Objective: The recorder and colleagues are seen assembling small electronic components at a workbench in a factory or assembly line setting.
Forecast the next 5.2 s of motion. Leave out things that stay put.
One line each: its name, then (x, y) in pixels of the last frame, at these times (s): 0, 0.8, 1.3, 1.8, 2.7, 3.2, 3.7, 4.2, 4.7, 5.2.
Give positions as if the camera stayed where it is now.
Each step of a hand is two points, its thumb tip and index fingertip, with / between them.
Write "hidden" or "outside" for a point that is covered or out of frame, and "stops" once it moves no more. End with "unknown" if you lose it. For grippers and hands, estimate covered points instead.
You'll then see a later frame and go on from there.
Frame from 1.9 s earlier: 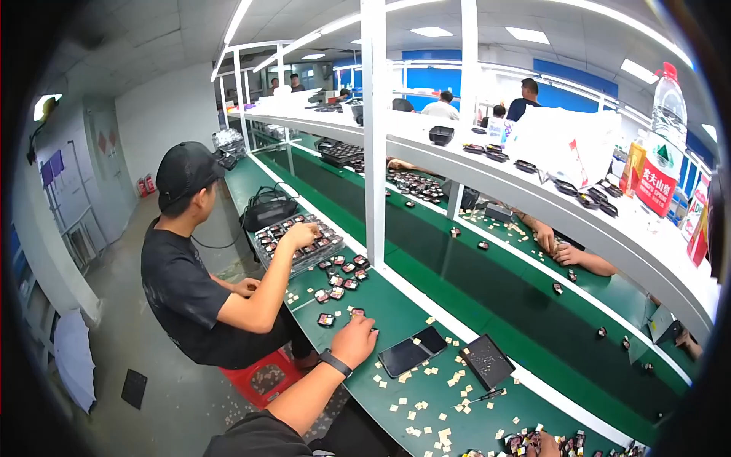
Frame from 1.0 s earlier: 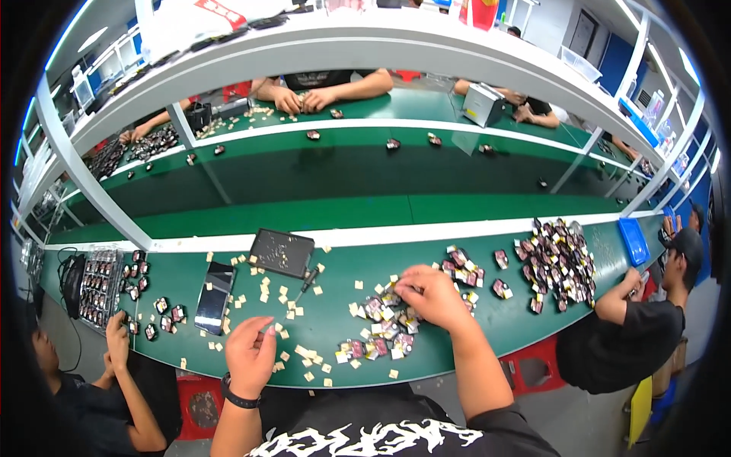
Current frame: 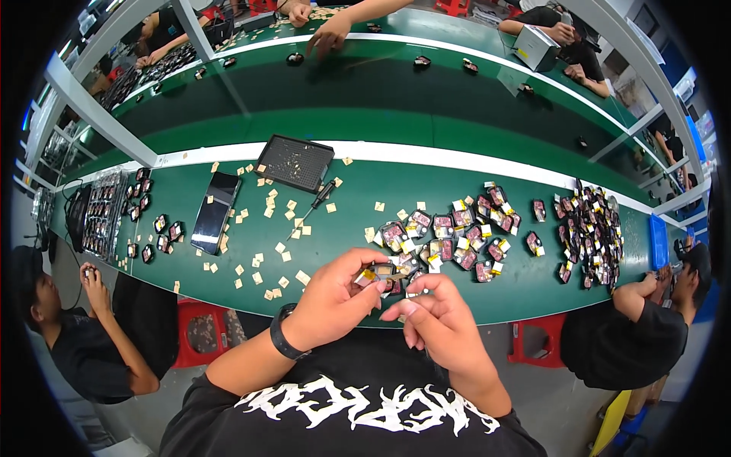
black watch case with battery: (377, 278) (394, 285) (422, 300) (439, 295) (477, 305) (480, 279) (523, 261) (521, 272) (327, 246) (306, 258)
thin metal tweezers: (413, 296) (399, 289) (428, 307) (431, 304) hidden hidden hidden (509, 293) (496, 290) (471, 286)
left hand: (381, 286)/(384, 263) (385, 295)/(392, 271) (400, 313)/(408, 298) (412, 303)/(423, 297) (403, 319)/(418, 300) (403, 293)/(411, 272) (449, 294)/(464, 262) (445, 300)/(463, 270) (293, 257)/(289, 238) (151, 259)/(147, 255)
right hand: (408, 305)/(408, 291) (397, 302)/(406, 300) (417, 308)/(420, 286) (430, 311)/(433, 305) (415, 311)/(424, 298) (492, 288)/(490, 291) (490, 293)/(490, 295) (492, 285)/(502, 276) (480, 293)/(505, 269) (464, 286)/(482, 268)

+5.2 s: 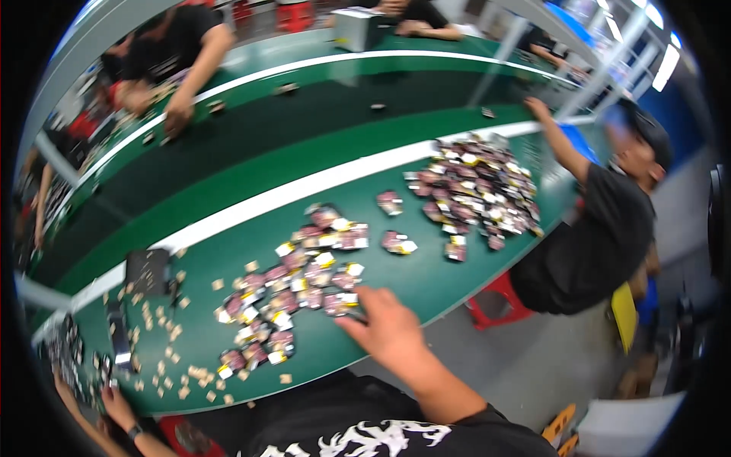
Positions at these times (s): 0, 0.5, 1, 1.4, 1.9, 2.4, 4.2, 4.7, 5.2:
black watch case with battery: (155, 359) (134, 370) (118, 378) stops
black watch case with battery: (339, 304) (354, 310) (297, 371) (295, 367) (283, 369) (283, 367) (299, 366) (305, 362) (293, 363)
thin metal tweezers: (358, 316) (381, 315) (325, 370) (321, 371) (317, 372) (313, 373) hidden (341, 373) (320, 373)
left hand: (113, 382)/(109, 379) (57, 367)/(53, 360) (299, 377)/(297, 348) (288, 371)/(290, 352) (282, 372)/(278, 347) (276, 370)/(275, 350) (294, 369)/(291, 350) (311, 364)/(313, 345) (302, 366)/(304, 346)
right hand: (349, 320)/(363, 293) (367, 315)/(374, 309) (316, 378)/(314, 373) (319, 353)/(339, 367) (330, 342)/(340, 381) (328, 365)/(316, 380) (311, 372)/(307, 361) (332, 363)/(329, 357) (328, 371)/(326, 370)

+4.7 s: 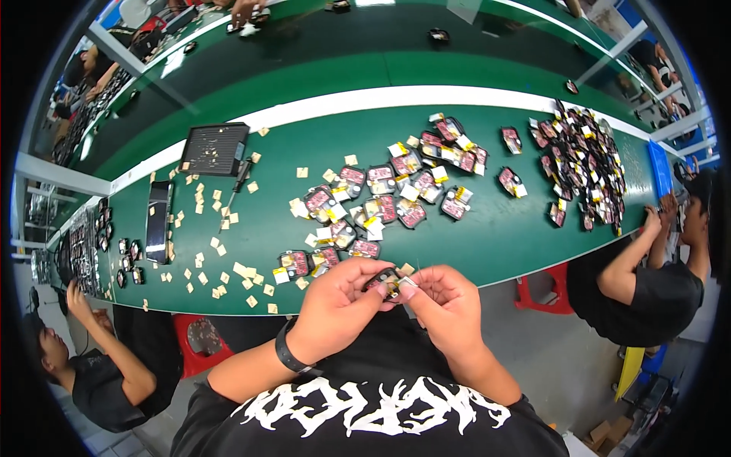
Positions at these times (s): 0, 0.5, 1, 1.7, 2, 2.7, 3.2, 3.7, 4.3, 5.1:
black watch case with battery: (386, 284) (376, 281) (375, 286) (371, 288) (376, 294) (369, 292) (366, 291) (368, 286) (367, 293) (178, 256)
thin metal tweezers: (413, 306) (391, 300) (414, 331) (415, 332) (416, 333) hidden hidden hidden (413, 326) hidden
left hand: (384, 287)/(392, 266) (374, 288)/(382, 265) (366, 293)/(380, 274) (363, 289)/(373, 269) (367, 301)/(380, 283) (363, 297)/(372, 277) (361, 298)/(371, 279) (362, 297)/(373, 277) (360, 309)/(374, 281) (186, 264)/(181, 249)
right hand: (407, 292)/(406, 284) (403, 301)/(399, 298) (400, 294)/(400, 293) (396, 304)/(407, 296) (392, 306)/(405, 299) (386, 317)/(403, 297) (385, 305)/(390, 296) (381, 297)/(385, 289) (381, 295)/(385, 284) (416, 251)/(419, 233)

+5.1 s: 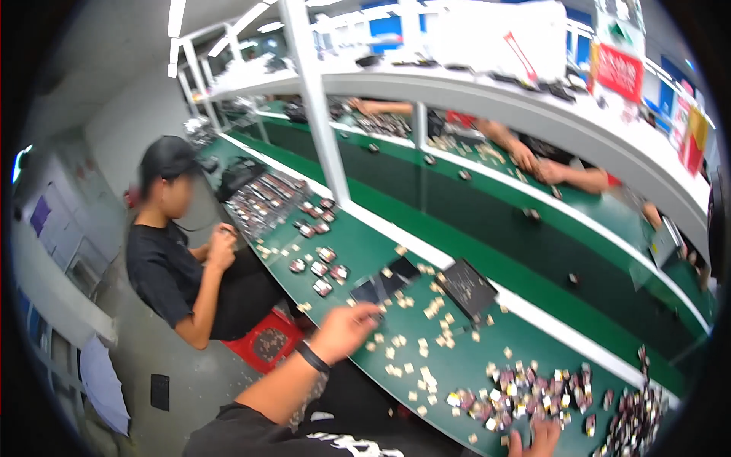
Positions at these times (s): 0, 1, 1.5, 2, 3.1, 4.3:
black watch case with battery: (372, 314) (378, 298) stops
black watch case with battery: (499, 420) (504, 414) (460, 394) (469, 403) (467, 409) hidden
left hand: (374, 324)/(378, 312) (401, 349)/(409, 330) (457, 404)/(475, 387) (457, 408)/(473, 397) (458, 411)/(469, 408) (444, 401)/(461, 387)
right hand: (530, 426)/(538, 418) (505, 418)/(512, 412) (494, 418)/(481, 417) (469, 417)/(462, 418) (467, 420)/(471, 414) (454, 403)/(460, 403)

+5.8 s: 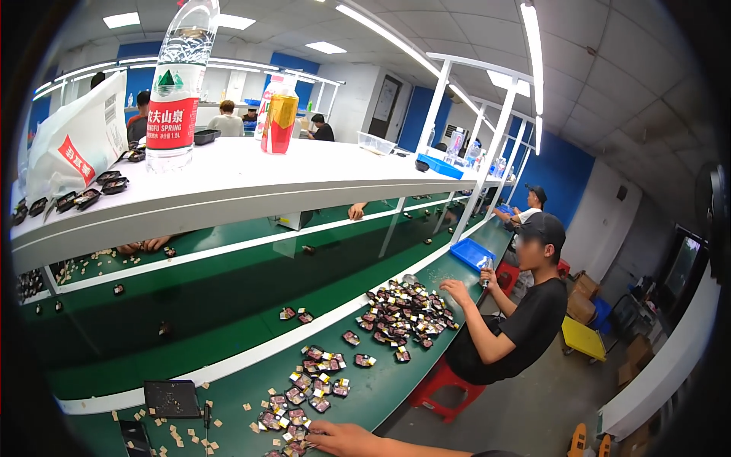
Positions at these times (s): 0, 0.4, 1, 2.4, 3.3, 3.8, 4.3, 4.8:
black watch case with battery: (302, 435) (296, 434) (286, 455) (307, 444) (288, 428) outside outside outside
right hand: (314, 448)/(309, 440) (304, 438)/(301, 431) outside (324, 450)/(329, 451) (322, 442)/(317, 418) outside outside outside

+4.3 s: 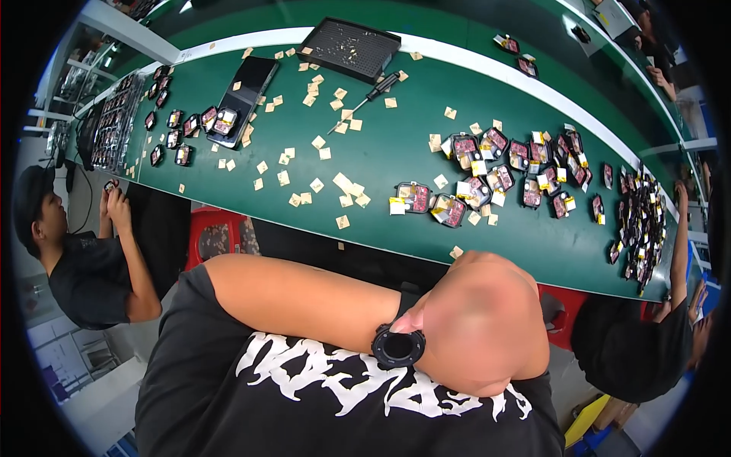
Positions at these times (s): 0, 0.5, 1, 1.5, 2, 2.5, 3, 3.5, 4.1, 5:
black watch case with battery: (399, 345) (435, 300) (475, 239) (466, 237) (464, 229) (454, 232) (432, 240) (301, 175) hidden hidden
black watch case with battery: (507, 43) (507, 43) (507, 43) (507, 43) (507, 43) (507, 43) (507, 43) (507, 43) (411, 31) (328, 150)
thin metal tweezers: hidden hidden (499, 271) (479, 264) (469, 267) (470, 256) (471, 246) (496, 113) (455, 103) (382, 93)
left hand: (495, 375)/(517, 346) (490, 345)/(515, 338) (468, 237)/(489, 219) (453, 244)/(472, 222) (451, 239)/(470, 217) (440, 242)/(461, 223) (422, 250)/(446, 227) (304, 180)/(307, 163) (190, 125)/(190, 116) (309, 145)/(334, 128)
right hand: (465, 310)/(432, 307) (474, 264)/(457, 265) (479, 273)/(501, 239) (476, 260)/(481, 257) (473, 246)/(479, 246) (464, 247)/(466, 241) (434, 244)/(449, 229) (473, 121)/(488, 107) (416, 33)/(438, 25) (349, 162)/(355, 116)

